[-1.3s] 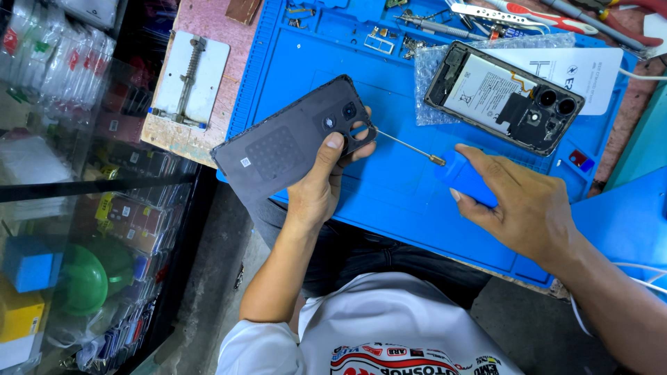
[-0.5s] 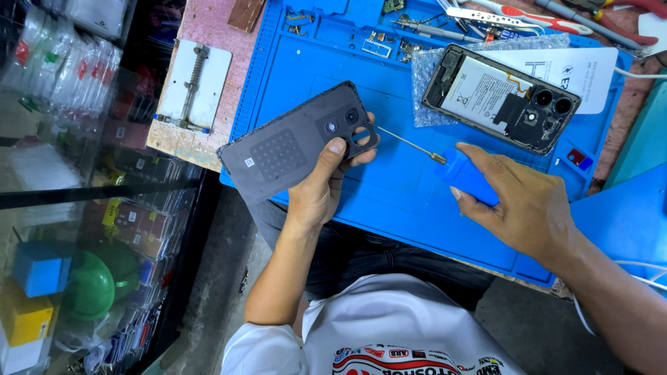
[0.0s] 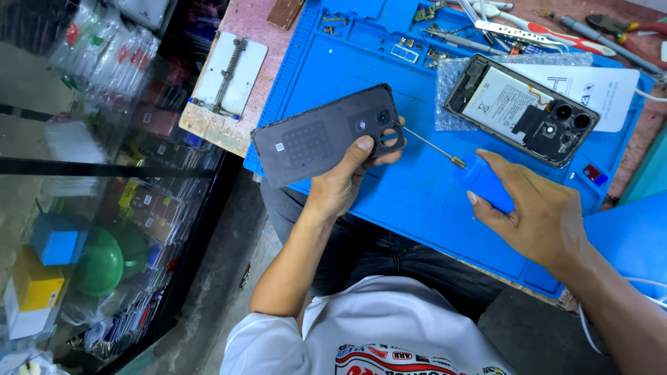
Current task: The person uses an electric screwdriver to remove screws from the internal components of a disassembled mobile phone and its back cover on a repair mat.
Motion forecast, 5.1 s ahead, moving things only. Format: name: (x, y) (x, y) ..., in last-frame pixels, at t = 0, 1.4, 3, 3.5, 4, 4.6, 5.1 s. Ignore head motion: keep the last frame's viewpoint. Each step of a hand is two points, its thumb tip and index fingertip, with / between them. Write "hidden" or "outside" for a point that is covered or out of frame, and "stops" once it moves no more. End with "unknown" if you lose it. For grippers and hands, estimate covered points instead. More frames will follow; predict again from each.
black phone back cover: (327, 135) (379, 157) (379, 157) (379, 157) (379, 157) (407, 165) (473, 175)
blue electric screwdriver: (487, 184) (508, 179) (454, 234) (503, 211) (559, 185) (562, 192) (531, 200)
left hand: (369, 135)/(380, 110) (412, 184)/(433, 208) (319, 252)/(316, 245) (184, 163)/(191, 176) (184, 171)/(186, 195) (369, 187)/(352, 131) (388, 153)/(435, 122)
right hand: (472, 198)/(481, 151) (485, 193)/(504, 144) (469, 241)/(451, 211) unknown

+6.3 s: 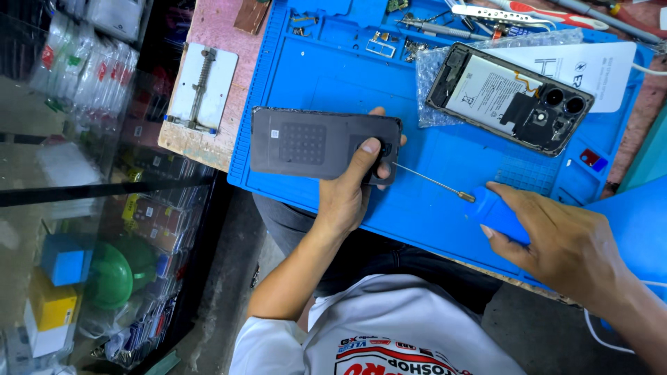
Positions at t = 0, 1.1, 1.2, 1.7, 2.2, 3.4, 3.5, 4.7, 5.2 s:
black phone back cover: (324, 145) (331, 150) (332, 151) (339, 151) (334, 148) (325, 156) (319, 158) (366, 147) (366, 147)
blue electric screwdriver: (502, 216) (501, 214) (501, 212) (507, 209) (508, 210) (507, 204) (510, 206) (505, 258) (489, 259)
left hand: (375, 140)/(381, 112) (381, 149)/(387, 123) (383, 151)/(388, 124) (392, 157)/(400, 131) (386, 153)/(394, 128) (383, 161)/(390, 135) (379, 165)/(386, 138) (381, 236)/(384, 219) (362, 254)/(354, 248)
right hand: (490, 232)/(493, 189) (489, 229)/(494, 189) (491, 226)/(496, 186) (494, 223)/(501, 179) (491, 225)/(500, 181) (491, 221)/(502, 175) (493, 223)/(502, 175) (498, 277)/(494, 222) (495, 283)/(480, 223)

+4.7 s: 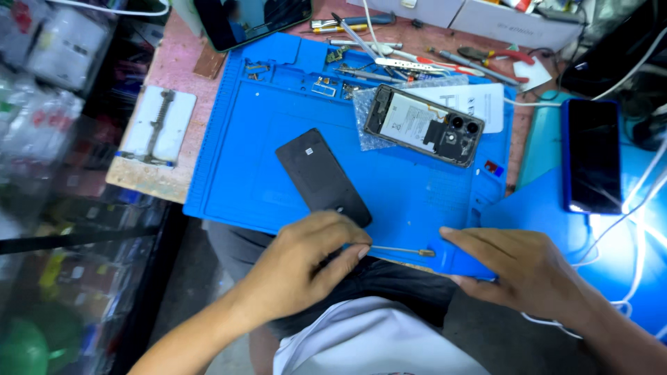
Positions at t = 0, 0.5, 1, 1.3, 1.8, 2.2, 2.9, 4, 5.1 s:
black phone back cover: (324, 180) (324, 180) (324, 180) (324, 180) (324, 180) (324, 180) (338, 173) (264, 170) (263, 148)
blue electric screwdriver: (460, 260) (448, 264) (436, 275) (434, 286) (462, 249) (487, 216) (418, 202) stops
left hand: (356, 254)/(356, 238) (338, 278)/(330, 273) (302, 299)/(296, 286) (276, 319)/(272, 311) (162, 225)/(157, 240) (166, 226)/(163, 218) (360, 197)/(361, 213) (298, 180)/(313, 173) (300, 178)/(307, 157)
right hand: (457, 279)/(445, 230) (457, 285)/(435, 234) (453, 295)/(425, 249) (451, 287)/(426, 256) unknown

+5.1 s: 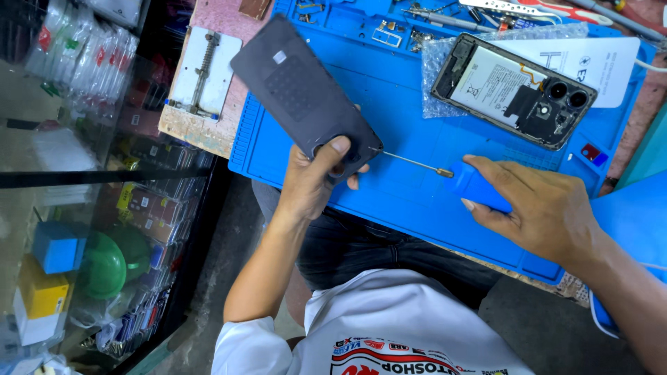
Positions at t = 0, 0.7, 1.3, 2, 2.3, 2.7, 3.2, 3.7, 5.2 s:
black phone back cover: (306, 100) (307, 103) (303, 106) (305, 108) (307, 106) (306, 107) (312, 112) (298, 118) (314, 109)
blue electric screwdriver: (480, 187) (495, 176) (483, 191) (482, 197) (482, 191) stops
left hand: (343, 140)/(354, 116) (352, 143)/(357, 122) (351, 136)/(357, 113) (352, 145)/(356, 121) (355, 145)/(359, 121) (355, 146)/(359, 123) (361, 145)/(364, 122) (347, 145)/(348, 126) (361, 145)/(367, 125)
right hand: (470, 207)/(470, 160) (483, 187)/(495, 139) (467, 203)/(472, 161) (471, 211)/(474, 166) (469, 211)/(473, 165) (468, 210)/(471, 163) (467, 207)/(473, 161) stops

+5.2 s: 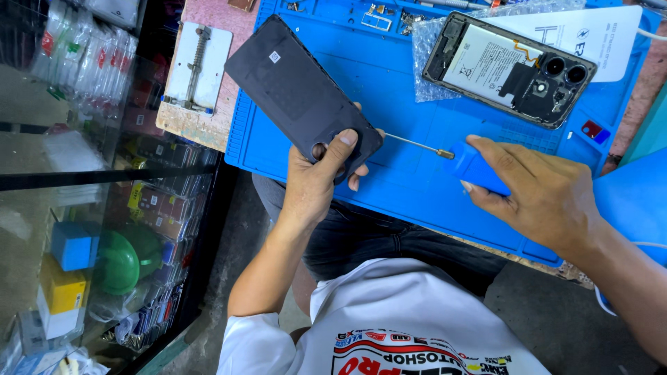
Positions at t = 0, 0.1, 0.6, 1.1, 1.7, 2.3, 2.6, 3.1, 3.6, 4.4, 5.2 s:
black phone back cover: (303, 97) (312, 100) (379, 133) (379, 133) (379, 133) (379, 133) (379, 133) (379, 133) (348, 89) (301, 87) (307, 91)
blue electric screwdriver: (483, 172) (488, 164) (490, 178) (458, 214) (529, 155) (495, 147) (489, 130) (484, 208) (497, 198) (487, 178) (491, 175)
left hand: (349, 131)/(356, 111) (355, 140)/(362, 119) (339, 167)/(302, 113) (345, 233)/(334, 226) (237, 204)/(232, 199) (175, 172)/(166, 172) (156, 194)/(166, 210) (354, 176)/(348, 154) (360, 126)/(387, 136) (307, 115)/(340, 95) (321, 118)/(347, 104)
right hand: (466, 189)/(471, 141) (473, 179)/(481, 133) (476, 196)/(479, 148) (458, 230)/(448, 187) (511, 180)/(525, 135) (439, 154)/(447, 115) (470, 148)/(481, 104) (475, 192)/(444, 171) (480, 220)/(490, 165) (474, 193)/(476, 143) (475, 191)/(479, 145)

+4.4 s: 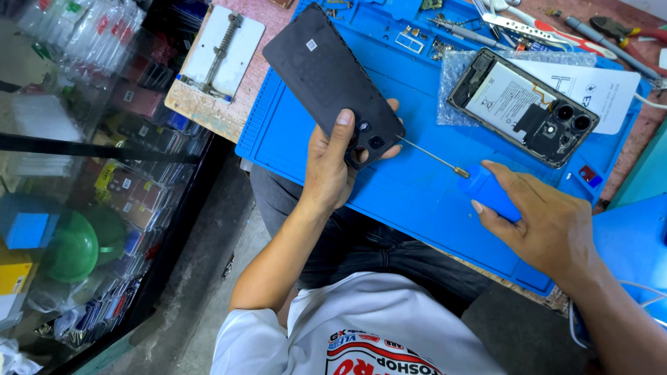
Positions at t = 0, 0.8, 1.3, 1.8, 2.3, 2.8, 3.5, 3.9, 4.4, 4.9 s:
black phone back cover: (333, 86) (339, 91) (355, 99) (372, 119) (373, 131) (376, 125) (369, 140) (375, 145) (383, 153) (392, 174)
left hand: (344, 111)/(372, 99) (357, 116)/(378, 109) (373, 127)/(392, 123) (388, 145)/(407, 146) (390, 158)/(409, 158) (392, 165)/(403, 133) (394, 143)/(400, 129) (400, 149)/(407, 139) (406, 157)/(415, 149) (416, 179)/(423, 167)

